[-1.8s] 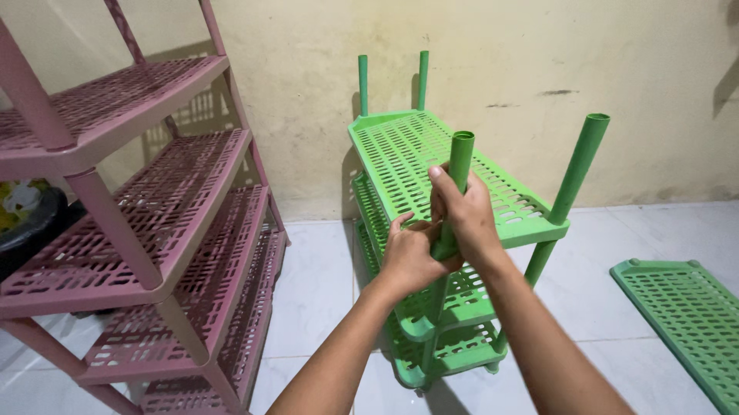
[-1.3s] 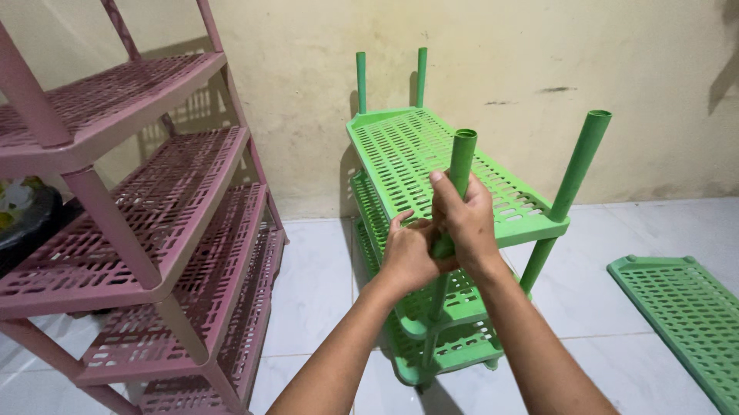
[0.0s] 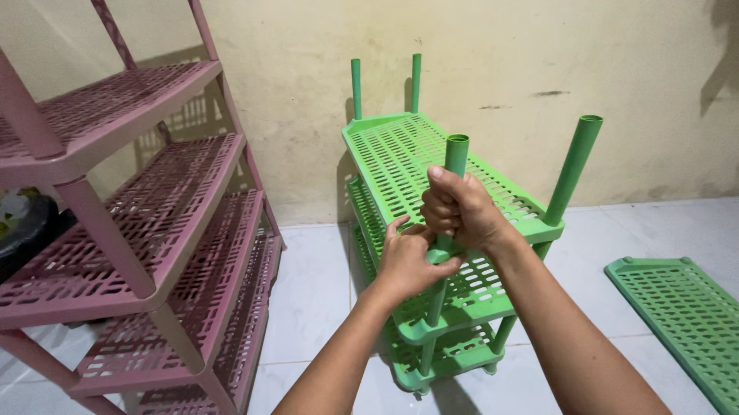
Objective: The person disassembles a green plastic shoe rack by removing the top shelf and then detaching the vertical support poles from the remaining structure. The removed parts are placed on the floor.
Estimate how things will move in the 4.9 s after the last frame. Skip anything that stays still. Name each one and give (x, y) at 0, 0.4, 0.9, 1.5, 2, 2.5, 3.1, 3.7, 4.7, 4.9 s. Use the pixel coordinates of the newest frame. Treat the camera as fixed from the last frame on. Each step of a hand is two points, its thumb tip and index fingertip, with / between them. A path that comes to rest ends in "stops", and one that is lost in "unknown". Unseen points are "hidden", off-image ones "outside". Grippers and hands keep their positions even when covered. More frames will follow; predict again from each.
green plastic pole: (450, 194) (449, 194) (446, 193) (449, 194) (450, 192) (456, 178) (504, 162) (696, 155) outside outside
left hand: (461, 264)/(444, 240) (457, 265)/(437, 250) (456, 265)/(443, 239) (447, 265)/(438, 244) (455, 266)/(442, 244) (461, 266)/(441, 246) (462, 263)/(452, 238) (612, 256)/(605, 219) outside outside
right hand: (436, 167)/(458, 197) (433, 179)/(437, 184) (428, 175)/(440, 202) (426, 197)/(435, 193) (441, 169)/(440, 204) (456, 147)/(454, 191) (513, 127)/(493, 173) outside/(671, 160) outside outside

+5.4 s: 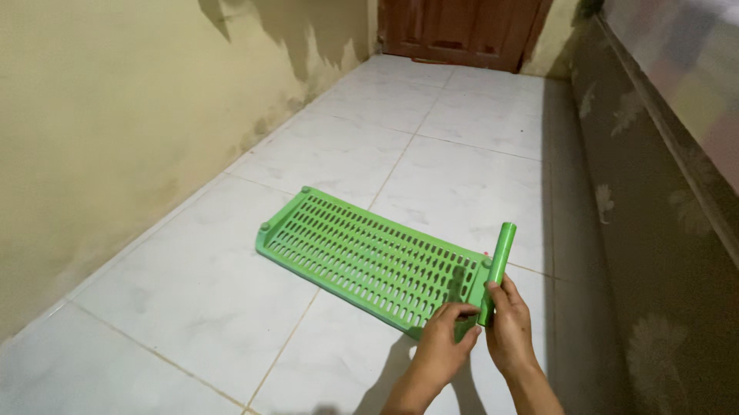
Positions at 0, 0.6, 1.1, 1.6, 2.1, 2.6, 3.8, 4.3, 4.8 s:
green plastic pole: (497, 273) (482, 278) (451, 266) (452, 281) (446, 278) (445, 290) stops
left hand: (480, 329)/(476, 311) (459, 349)/(451, 313) (425, 329)/(420, 302) (432, 329)/(428, 305) (428, 331)/(425, 306) (411, 330)/(406, 307) outside unknown
right hand: (494, 283)/(487, 270) (476, 296)/(474, 290) (442, 282)/(441, 276) (441, 303)/(460, 291) (436, 298)/(449, 287) (443, 299)/(453, 290) (403, 258)/(411, 224) outside outside

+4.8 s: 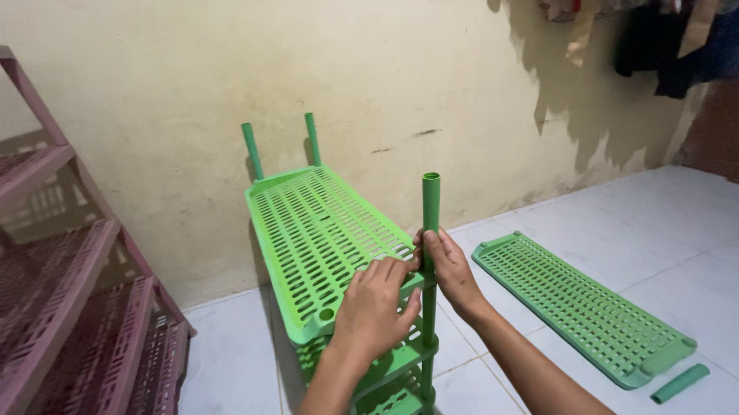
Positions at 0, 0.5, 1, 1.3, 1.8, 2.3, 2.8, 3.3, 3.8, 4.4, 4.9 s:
green plastic shoe rack: (344, 282) (343, 281) (367, 279) (379, 288) (368, 289) (360, 288) (326, 299) (317, 294) (332, 297) (361, 288) (354, 288)
green plastic pole: (313, 139) (313, 139) (313, 139) (313, 139) (313, 139) (313, 139) (313, 139) (313, 139) (470, 265) (334, 287) (331, 289)
left hand: (417, 294)/(413, 268) (342, 288)/(348, 275) (270, 275)/(272, 264) (238, 275)/(245, 263) (268, 295)/(259, 275) (194, 268)/(192, 259) (142, 248)/(126, 240) (286, 288)/(241, 260) (288, 280)/(259, 252) (271, 254)/(275, 244) (356, 335)/(345, 293)
right hand: (430, 233)/(416, 245) (380, 289)/(375, 269) (264, 337)/(304, 271) (245, 346)/(264, 272) (428, 227)/(427, 215) (370, 293)/(374, 263) (298, 324)/(302, 276) (518, 194)/(499, 181) (488, 247)/(455, 282) (337, 281)/(317, 290) (303, 274)/(301, 257)

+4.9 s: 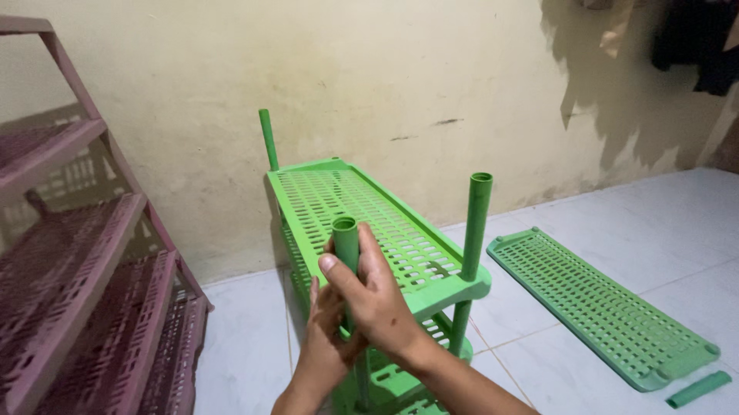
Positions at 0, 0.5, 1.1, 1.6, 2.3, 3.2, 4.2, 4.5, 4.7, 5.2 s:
green plastic shoe rack: (375, 277) (368, 267) (366, 275) (358, 288) (355, 298) stops
green plastic pole: (348, 277) (330, 273) (321, 293) (308, 321) (290, 340) (295, 340) (290, 349) (298, 342) stops
left hand: (374, 325)/(365, 282) (379, 326)/(366, 298) (380, 330)/(368, 286) (376, 326)/(370, 296) (374, 331)/(366, 308) (377, 334)/(367, 300) (379, 340)/(370, 302) (376, 333)/(366, 307) (379, 330)/(372, 307) (382, 338)/(370, 302)
right hand: (327, 259)/(325, 241) (334, 241)/(353, 261) (313, 255)/(322, 239) (343, 234)/(356, 262) (331, 247)/(348, 276) (337, 258)/(332, 264) (321, 280)/(334, 251) (332, 254)/(354, 284) (357, 249)/(362, 282) (348, 268)/(336, 248)

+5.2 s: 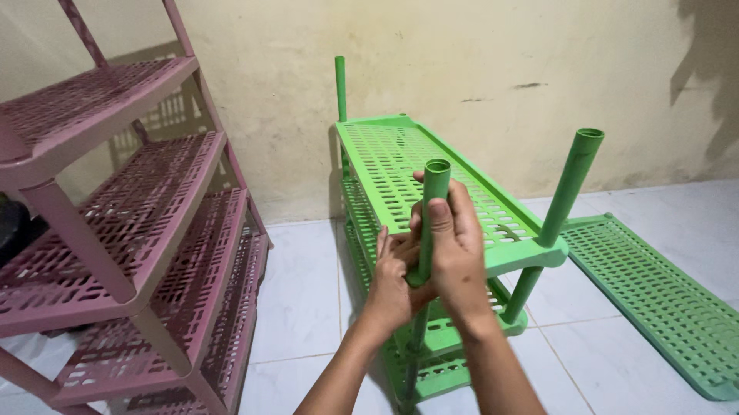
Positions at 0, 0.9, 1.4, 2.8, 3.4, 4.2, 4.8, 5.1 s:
right hand: (435, 200)/(419, 184) (427, 193)/(416, 214) (414, 191)/(418, 219) (435, 187)/(439, 217) (401, 202)/(408, 202) (416, 207)/(412, 205) (421, 196)/(435, 221) (415, 208)/(418, 194)

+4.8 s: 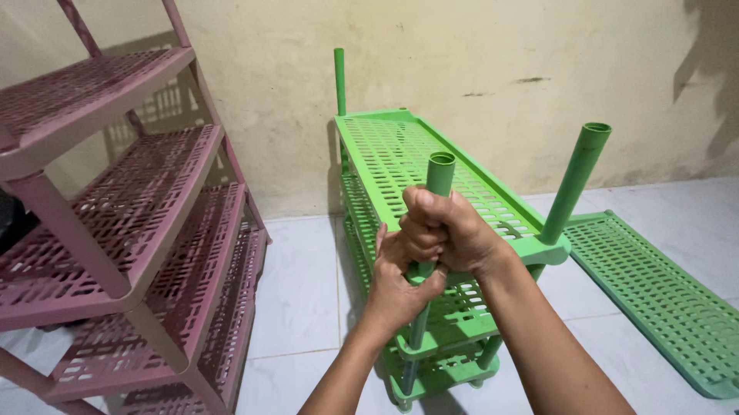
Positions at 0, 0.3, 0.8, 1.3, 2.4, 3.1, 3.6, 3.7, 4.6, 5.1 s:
left hand: (441, 275)/(433, 251) (445, 272)/(433, 249) (442, 274)/(435, 245) (444, 270)/(435, 243) (444, 269)/(432, 228) (442, 270)/(436, 243) (444, 273)/(430, 237) (442, 270)/(433, 249) (444, 274)/(430, 243) (443, 271)/(431, 241)
right hand: (424, 191)/(439, 218) (418, 204)/(422, 190) (420, 184)/(430, 212) (428, 192)/(408, 196) (418, 207)/(410, 194) (431, 188)/(427, 213) (411, 197)/(416, 222) (414, 196)/(428, 220) (412, 197)/(417, 219) (432, 193)/(417, 214)

